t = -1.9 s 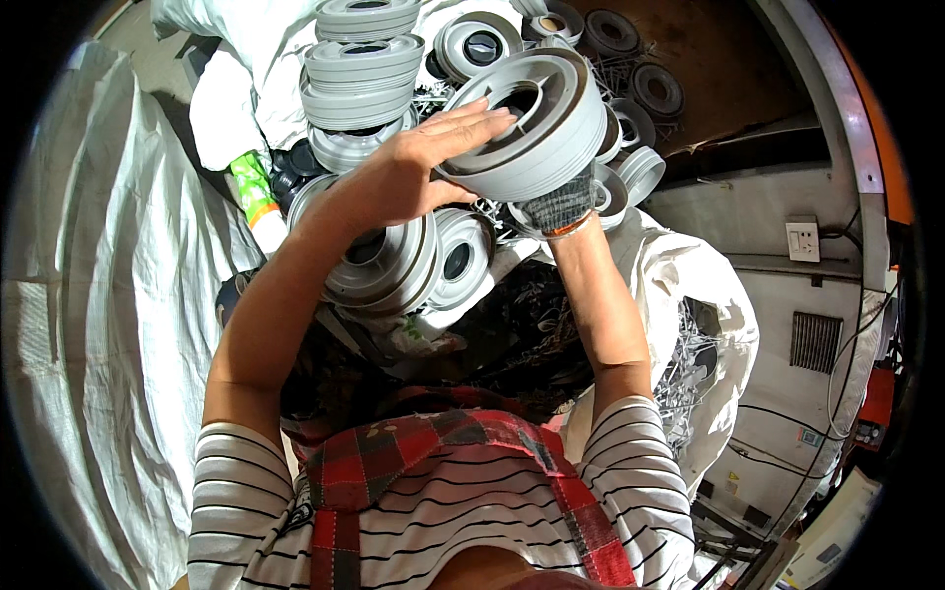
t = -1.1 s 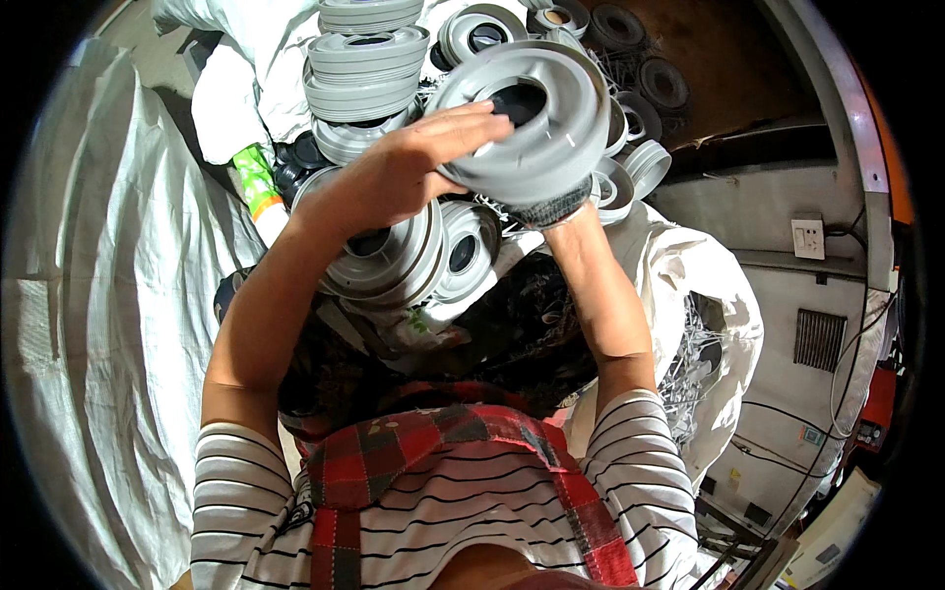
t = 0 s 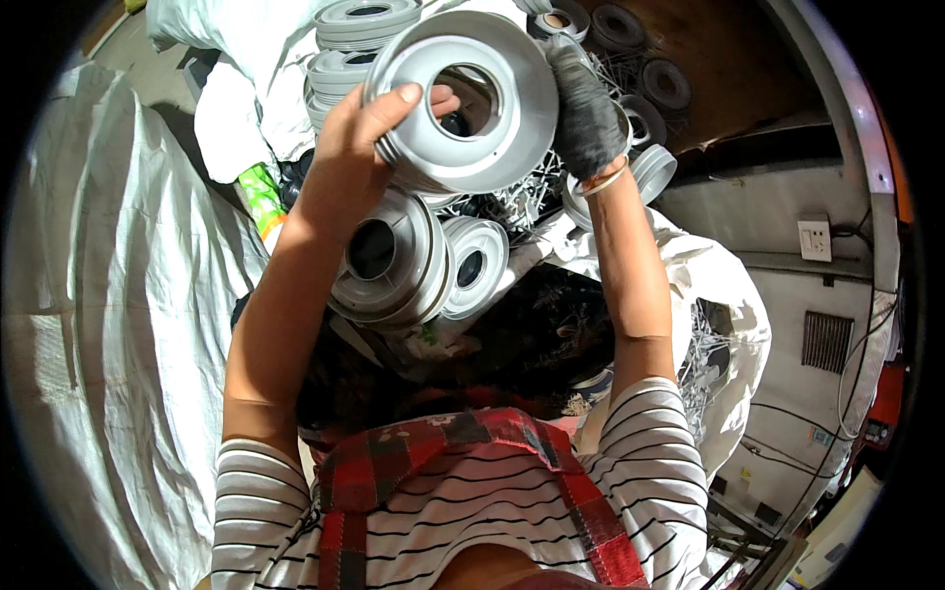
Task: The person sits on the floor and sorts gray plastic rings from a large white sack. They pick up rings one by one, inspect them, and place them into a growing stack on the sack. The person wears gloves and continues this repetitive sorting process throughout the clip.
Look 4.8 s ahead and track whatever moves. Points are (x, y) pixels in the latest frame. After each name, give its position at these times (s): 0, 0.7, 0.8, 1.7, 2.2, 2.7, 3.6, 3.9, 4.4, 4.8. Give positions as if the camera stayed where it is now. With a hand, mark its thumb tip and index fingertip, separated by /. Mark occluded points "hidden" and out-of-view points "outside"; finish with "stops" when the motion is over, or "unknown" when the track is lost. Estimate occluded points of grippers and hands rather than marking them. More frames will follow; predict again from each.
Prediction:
gray plastic ring: (424, 142) (428, 167) stops
gray plastic ring: (464, 103) (442, 99) (444, 102) (493, 149) (528, 140) (524, 149) (515, 221) stops
gray plastic ring: hidden (555, 75) (555, 75) (555, 75) (555, 75) (555, 75) (546, 80) (553, 51) (402, 83) (407, 83)
left hand: (411, 90)/(437, 82) (409, 79)/(410, 72) (415, 82)/(414, 77) (497, 152)/(489, 145) (515, 204)/(517, 138) (494, 223)/(511, 140) (469, 172)/(465, 140) (450, 110)/(453, 110) (440, 111)/(433, 106) (447, 107)/(438, 92)
right hand: (542, 82)/(540, 65) (505, 137)/(516, 127) (506, 137)/(517, 126) (489, 187)/(521, 115) (551, 142)/(536, 116) (527, 163)/(528, 130) (563, 85)/(597, 66) (544, 95)/(580, 77) (458, 108)/(465, 99) (480, 109)/(491, 107)

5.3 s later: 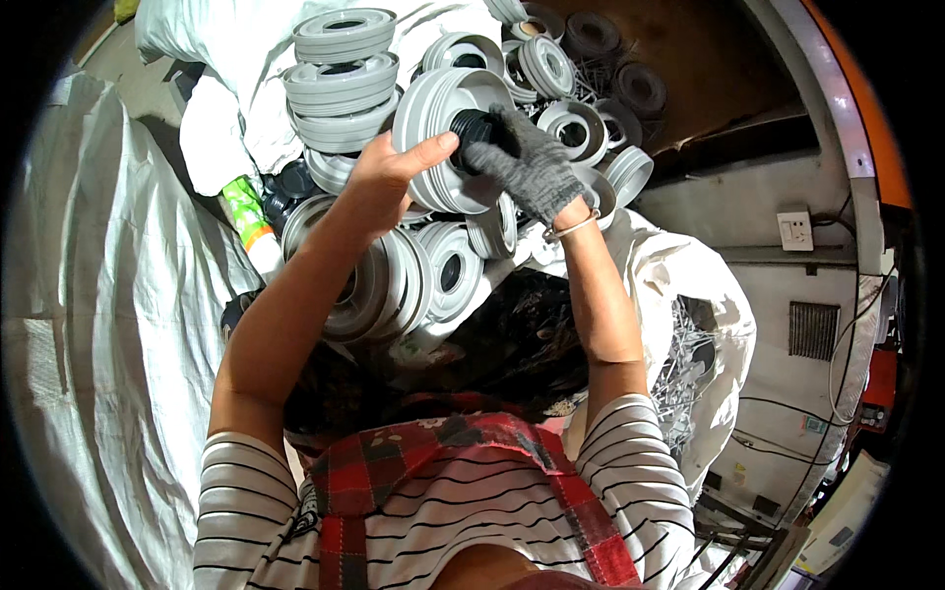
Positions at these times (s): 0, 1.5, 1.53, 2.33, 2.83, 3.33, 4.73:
gray plastic ring: (452, 140) (458, 165) (458, 165) (466, 149) (496, 153) (418, 163) (424, 163)
black threaded cap: (472, 140) (470, 173) (470, 173) (472, 156) (473, 146) (421, 163) (426, 151)
left hand: (454, 143)/(460, 135) (438, 156)/(444, 174) (438, 157)/(445, 175) (453, 181)/(450, 153) (457, 223)/(476, 153) (453, 246)/(458, 191) (446, 217)/(445, 175)
right hand: (469, 155)/(496, 110) (456, 206)/(467, 139) (456, 206)/(467, 139) (464, 164)/(481, 122) (493, 156)/(487, 127) (472, 85)/(477, 74) (599, 141)/(606, 137)

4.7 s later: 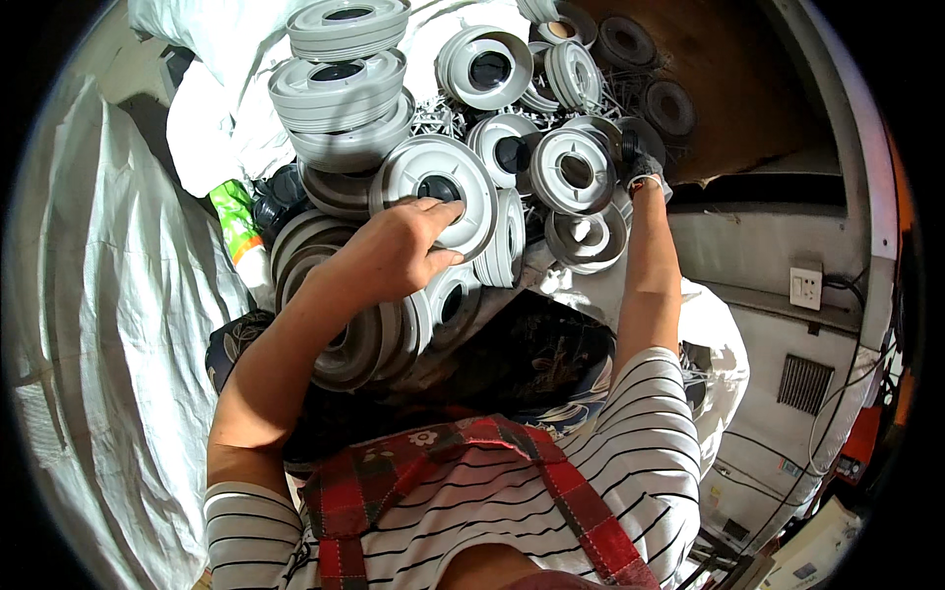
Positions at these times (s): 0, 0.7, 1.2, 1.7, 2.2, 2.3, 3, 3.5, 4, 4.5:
gray plastic ring: (434, 195) (449, 240) stops
gray plastic ring: (598, 139) (496, 130) (460, 197) (478, 208) (511, 172) (447, 156) (389, 157) stops
gray plastic ring: (573, 171) (573, 171) (573, 171) (573, 171) (573, 171) (562, 175) (568, 178) (443, 125) (440, 125) (476, 154)
black threaded cap: (437, 192) (436, 228) hidden hidden hidden hidden hidden hidden hidden hidden
black threaded cap: hidden (637, 172) (483, 190) (499, 211) (510, 167) (445, 156) hidden hidden hidden hidden
left hand: (454, 260)/(456, 208) (470, 194)/(450, 94) (439, 189)/(472, 175) (477, 232)/(477, 196) (423, 234)/(496, 200) (407, 232)/(456, 188) (480, 191)/(505, 153) (416, 152)/(418, 125) (441, 156)/(423, 129) (469, 166)/(476, 142)
right hand: (621, 160)/(629, 155) (617, 127)/(607, 88) (491, 171)/(513, 144) (477, 252)/(509, 155) (536, 183)/(523, 154) (560, 155)/(562, 149) (665, 155)/(632, 120) (574, 138)/(575, 139) (539, 146)/(540, 147) (605, 121)/(605, 113)

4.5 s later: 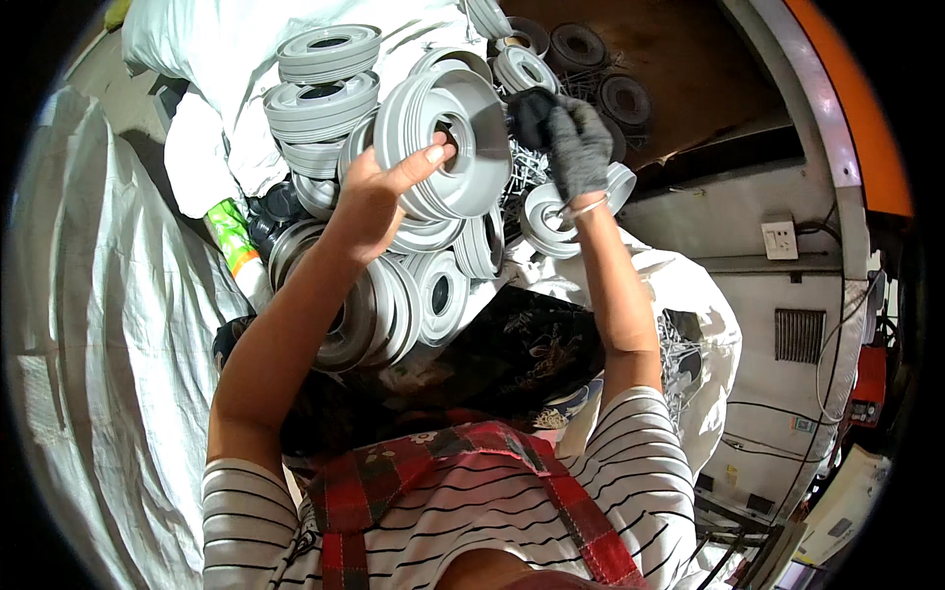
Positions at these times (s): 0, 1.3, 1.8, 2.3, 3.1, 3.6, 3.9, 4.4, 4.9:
gray plastic ring: (442, 140) (537, 188) (524, 198) (436, 114) hidden hidden hidden hidden hidden
gray plastic ring: (554, 218) hidden hidden (550, 224) (459, 143) (444, 129) (444, 135) (454, 157) (464, 175)
gray ring with black center: (486, 157) (486, 157) (486, 157) (486, 157) (486, 157) (519, 163) (514, 139) stops
black threaded cap: (533, 118) (519, 159) (508, 171) (410, 91) hidden hidden hidden hidden hidden
black threaded cap: hidden hidden hidden hidden hidden hidden hidden (485, 149) (485, 174)
left hand: (437, 149)/(442, 135) (471, 244)/(500, 172) (449, 244)/(498, 187) (368, 159)/(416, 118) (439, 147)/(446, 154) (435, 146)/(433, 142) (441, 157)/(442, 150) (457, 166)/(471, 151) (468, 203)/(460, 174)
right hand: (553, 110)/(553, 104) (549, 169)/(529, 143) (506, 185)/(501, 155) (525, 207)/(550, 185) (562, 131)/(566, 127) (516, 182)/(521, 180) (541, 148)/(542, 142) (513, 163)/(516, 140) (465, 216)/(492, 136)

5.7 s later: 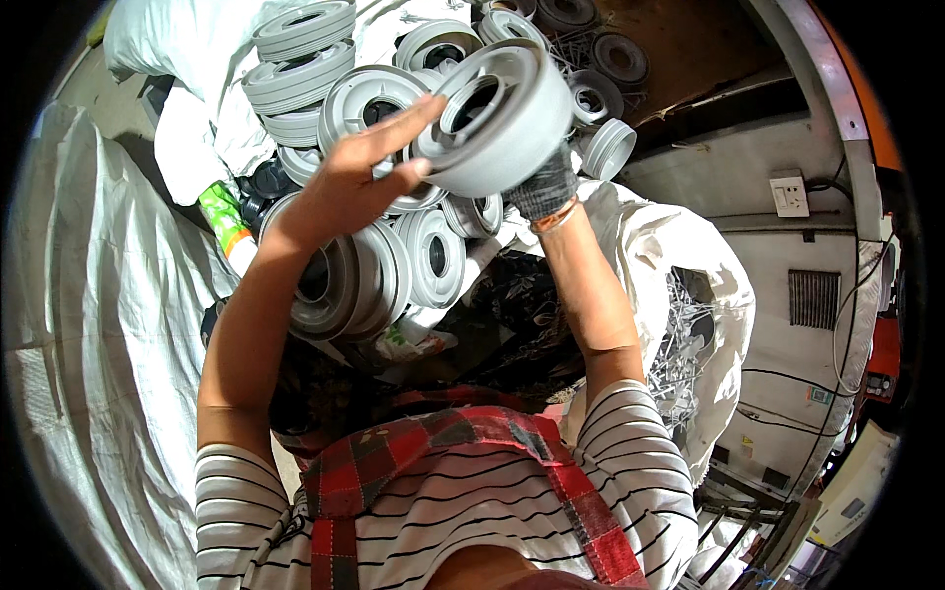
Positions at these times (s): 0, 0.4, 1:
gray plastic ring: (495, 118) (483, 126) (471, 191)
black threaded cap: (475, 105) (467, 106) (476, 187)
left hand: (422, 170)/(449, 117) (446, 203)/(461, 123) (452, 259)/(481, 211)
right hand: (522, 114)/(496, 93) (477, 157)/(475, 124) (596, 130)/(611, 132)

